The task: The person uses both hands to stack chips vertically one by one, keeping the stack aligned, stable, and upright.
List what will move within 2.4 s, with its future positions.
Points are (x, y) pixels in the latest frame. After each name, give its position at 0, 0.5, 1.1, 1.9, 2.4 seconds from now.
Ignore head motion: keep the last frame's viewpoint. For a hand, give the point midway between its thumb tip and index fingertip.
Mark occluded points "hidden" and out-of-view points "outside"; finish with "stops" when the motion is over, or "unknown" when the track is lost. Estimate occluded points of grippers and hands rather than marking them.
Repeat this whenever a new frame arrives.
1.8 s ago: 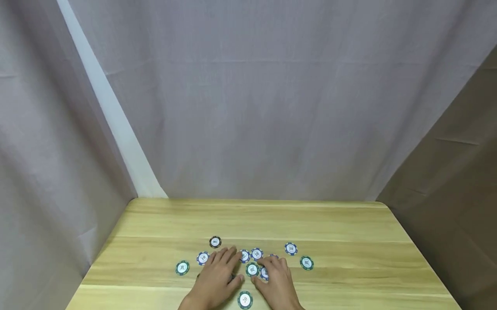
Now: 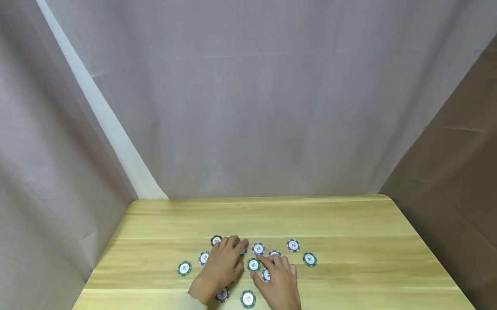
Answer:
blue and white poker chip: (243, 250) (243, 250) (244, 257) (251, 264) (253, 266)
left hand: (254, 249) (253, 250) (253, 256) (260, 263) (258, 260)

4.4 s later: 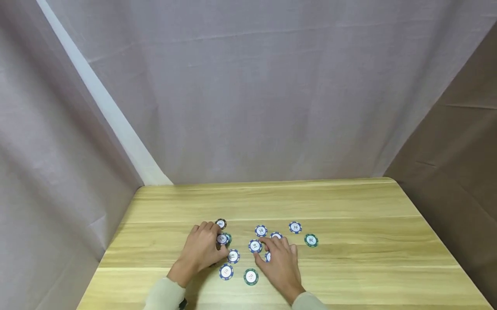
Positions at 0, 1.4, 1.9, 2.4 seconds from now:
blue and white poker chip: (223, 239) (255, 245) stops
left hand: (231, 238) (261, 243) (260, 243) (235, 239)

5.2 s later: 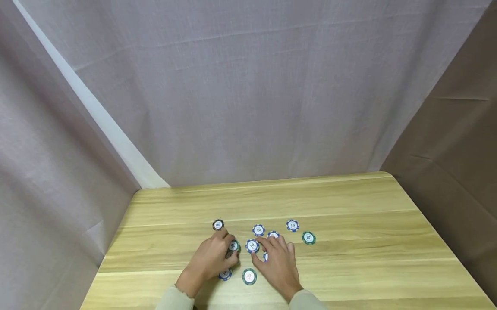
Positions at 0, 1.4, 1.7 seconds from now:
green and white poker chip: (234, 246) (252, 246) (252, 246)
left hand: (243, 245) (260, 239) (254, 238)

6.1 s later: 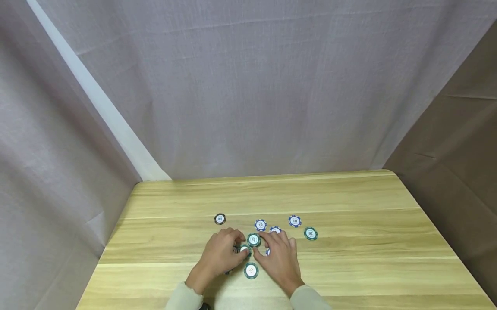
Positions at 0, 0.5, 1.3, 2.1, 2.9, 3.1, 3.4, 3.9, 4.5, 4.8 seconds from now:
green and white poker chip: (245, 250) (244, 252) (250, 240) (254, 239) (254, 239) (254, 239) (254, 239) (254, 239) (254, 239) hidden
blue and white poker chip: hidden hidden hidden hidden (234, 251) (233, 252) (233, 250) (245, 240) (251, 239) (253, 238)
left hand: (254, 245) (253, 250) (258, 238) (255, 238) (242, 251) (241, 252) (241, 250) (254, 240) (260, 237) (260, 235)

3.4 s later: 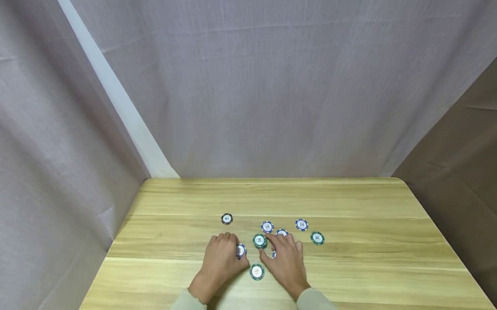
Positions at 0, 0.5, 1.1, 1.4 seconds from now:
blue and white poker chip: (240, 251) (252, 241) (258, 240) (260, 239)
left hand: (248, 251) (261, 241) (267, 239) (267, 237)

